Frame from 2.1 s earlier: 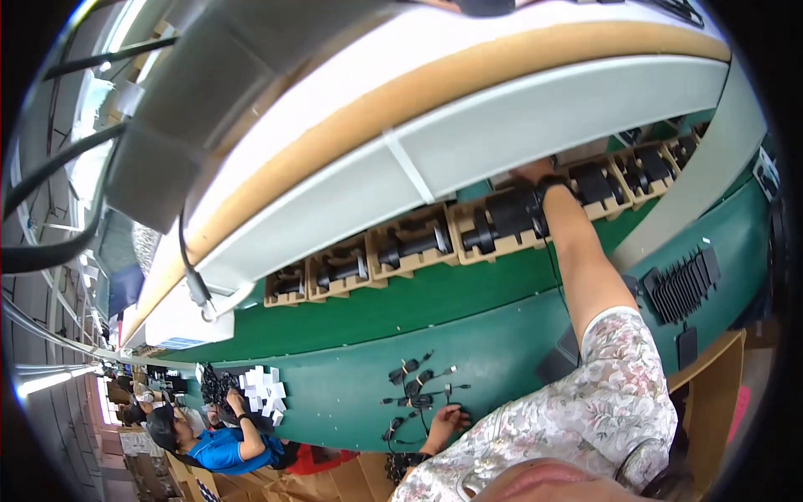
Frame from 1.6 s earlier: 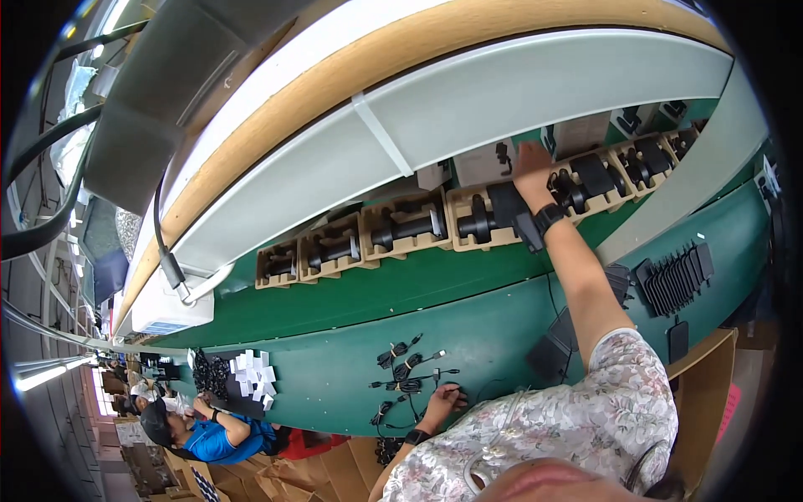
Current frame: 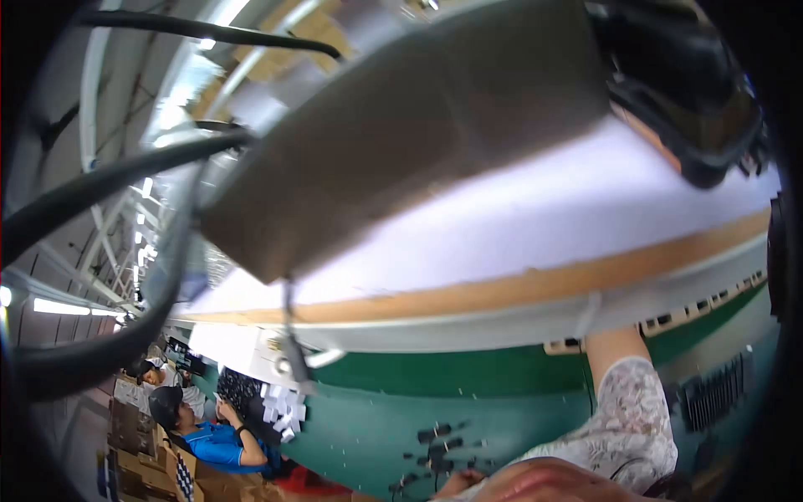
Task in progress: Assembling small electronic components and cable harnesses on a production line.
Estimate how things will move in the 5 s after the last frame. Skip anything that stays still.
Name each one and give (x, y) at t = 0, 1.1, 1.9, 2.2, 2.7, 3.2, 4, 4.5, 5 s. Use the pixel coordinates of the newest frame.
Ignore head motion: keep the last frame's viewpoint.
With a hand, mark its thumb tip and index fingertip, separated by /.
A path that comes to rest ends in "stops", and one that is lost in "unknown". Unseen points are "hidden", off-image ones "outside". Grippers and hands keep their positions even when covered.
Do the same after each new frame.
open gray product box: hidden (518, 282) (543, 264) (552, 274) (568, 266) stops
bundled black USB cable: hidden outside outside outside outside outside outside (536, 484) (552, 496)
dark gray square pad: (630, 488) (630, 488) (630, 488) (630, 488) (630, 488) (630, 488) (624, 455) (638, 463) (638, 463)
left hand: (469, 462)/(472, 461) outside outside outside outside outside outside outside/(533, 492) (561, 493)/outside
right hand: (513, 149)/(519, 142) (567, 285)/(560, 262) (566, 244)/(564, 232) (555, 251)/(549, 236) (606, 354)/(602, 340) (660, 462)/(670, 441) (620, 470)/(621, 450) (555, 478)/(551, 475) (567, 487)/(558, 464)

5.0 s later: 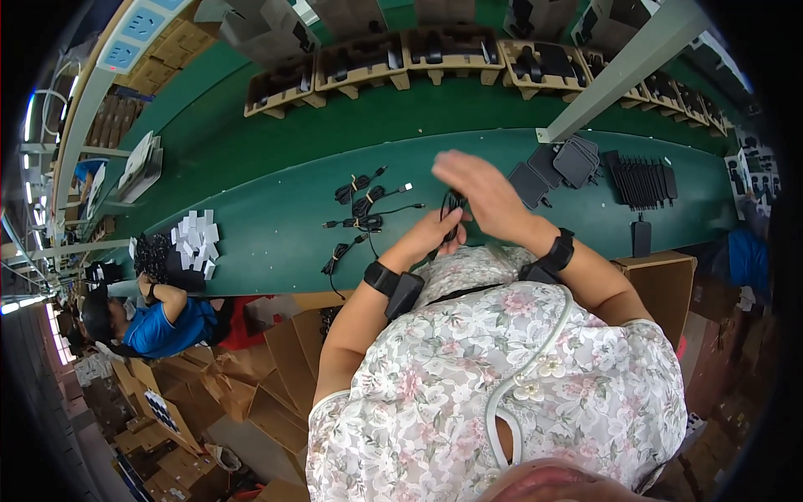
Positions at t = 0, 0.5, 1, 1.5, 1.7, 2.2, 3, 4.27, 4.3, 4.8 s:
bundled black USB cable: (452, 211) (481, 127) (550, 53) hidden hidden hidden hidden hidden hidden hidden
bundled black USB cable: (364, 222) (364, 222) (364, 222) (364, 222) (364, 222) (369, 224) (370, 223) (363, 236) (366, 232) (402, 218)
left hand: (461, 209)/(467, 230) (411, 205)/(409, 208) (391, 239)/(399, 248) (395, 237)/(403, 248) (394, 239)/(400, 250) (366, 243)/(357, 227) (370, 235)/(362, 217) (366, 238)/(359, 236) (372, 235)/(365, 233) (418, 211)/(420, 210)
right hand: (464, 202)/(449, 175) (498, 141)/(495, 128) (551, 47)/(557, 48) (557, 36)/(563, 36) (554, 38)/(559, 38) (539, 67)/(554, 51) (521, 199)/(535, 177) (527, 36)/(541, 26) (521, 39)/(531, 27) (426, 199)/(415, 188)

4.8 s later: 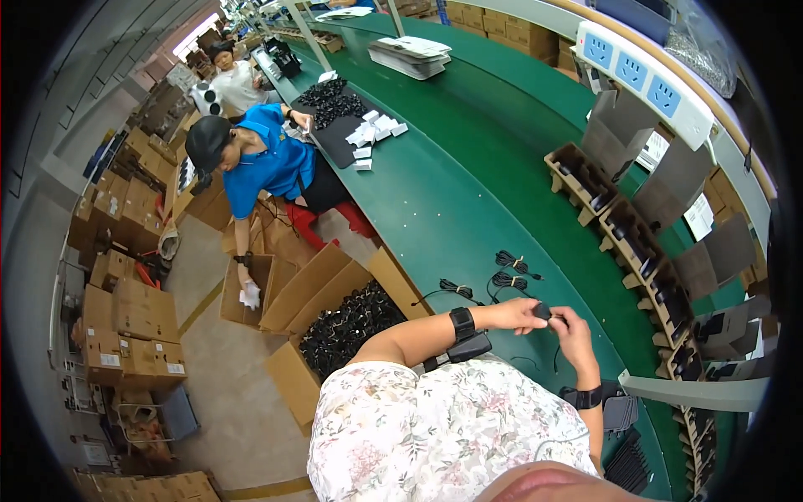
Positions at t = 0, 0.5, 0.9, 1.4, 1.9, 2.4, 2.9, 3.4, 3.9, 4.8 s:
bundled black USB cable: (543, 312) (563, 325) (570, 327) (574, 322) (659, 293) hidden hidden hidden hidden hidden
left hand: (542, 320)/(539, 322) (549, 339)/(551, 344) (543, 336)/(536, 342) (506, 306)/(511, 282) unknown
right hand: (553, 320)/(555, 309) (573, 313)/(569, 312) (569, 324)/(567, 320) (570, 325)/(577, 315) (660, 290)/(658, 294) (662, 281)/(663, 288) (667, 273)/(676, 279) (657, 290)/(665, 287) (656, 301)/(663, 293) (650, 304)/(651, 302)

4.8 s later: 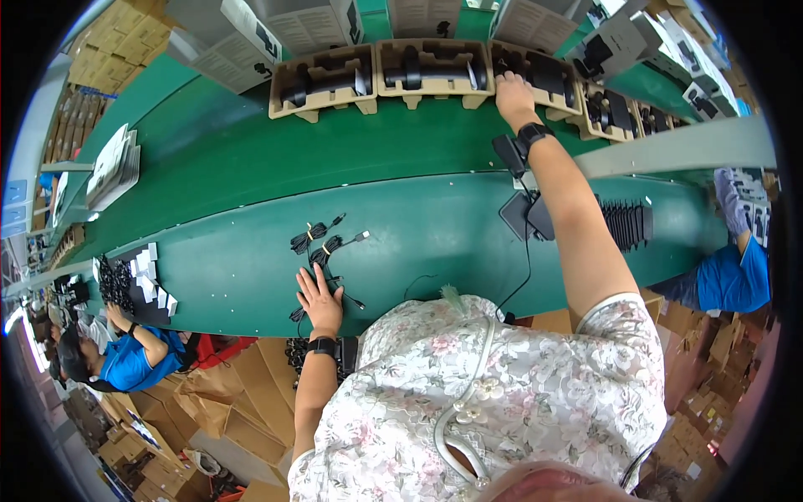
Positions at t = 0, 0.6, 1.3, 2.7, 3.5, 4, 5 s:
bundled black USB cable: (299, 314) (315, 301) (366, 268) (358, 261) (308, 270) (317, 265) (316, 246)
dark gray square pad: (517, 215) (517, 215) (498, 210) (392, 256) (428, 206) (481, 65) (485, 57)
left hand: (340, 289)/(315, 265) (321, 304)/(307, 294) (374, 269)/(360, 262) (383, 251)/(378, 246) (335, 260)/(326, 258) (329, 267)/(316, 264) (336, 245)/(337, 238)
right hand: (502, 88)/(500, 84) (493, 235)/(514, 202) (484, 222)/(507, 189) (405, 227)/(399, 209) (440, 201)/(453, 199) (490, 70)/(496, 80) (363, 185)/(356, 167)

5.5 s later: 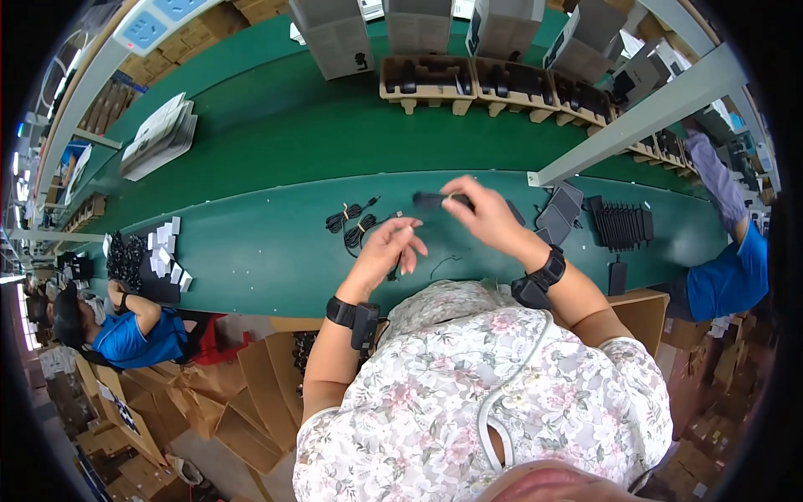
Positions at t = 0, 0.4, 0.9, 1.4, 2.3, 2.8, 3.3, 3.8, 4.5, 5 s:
bundled black USB cable: (439, 201) (423, 215) (440, 259) (491, 148) (509, 77) hidden hidden hidden hidden hidden
dark gray square pad: (513, 215) (513, 215) (513, 215) (513, 215) (513, 215) (513, 215) (513, 215) (513, 215) (496, 215) (496, 214)
left hand: (407, 225)/(419, 226) (425, 219)/(446, 228) (435, 248)/(445, 264) (383, 258)/(361, 229) (373, 274)/(350, 237) (370, 276)/(348, 241) unknown
right hand: (447, 207)/(448, 190) (440, 221)/(440, 207) (451, 267)/(430, 243) (496, 159)/(492, 139) (509, 77)/(516, 72) (498, 75)/(504, 68) (497, 84)/(500, 83) (507, 205)/(514, 188) (460, 244)/(469, 207) (461, 228)/(454, 219)

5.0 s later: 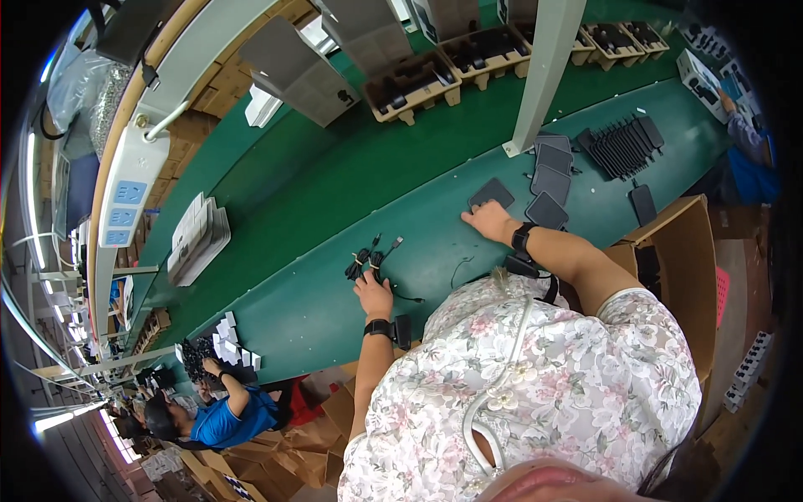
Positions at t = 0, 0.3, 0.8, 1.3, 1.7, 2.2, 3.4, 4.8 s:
bundled black USB cable: (375, 262) (375, 262) (375, 262) (372, 268) (369, 269) (364, 273) (352, 258) (416, 77)
dark gray square pad: (492, 197) (459, 191) (466, 210) (471, 213) (447, 79) (434, 65) (442, 60) (442, 60)
left hand: (386, 281)/(370, 269) (391, 287)/(373, 270) (392, 286)/(373, 270) (386, 281)/(367, 274) (385, 285)/(367, 278) (385, 289)/(367, 281) (376, 268)/(392, 260) (382, 293)/(352, 277)
right hand: (477, 222)/(468, 216) (472, 193)/(476, 187) (482, 225)/(479, 188) (478, 209)/(483, 194) (457, 80)/(468, 83) (445, 70)/(452, 56) (381, 239)/(391, 237) (421, 82)/(427, 72)

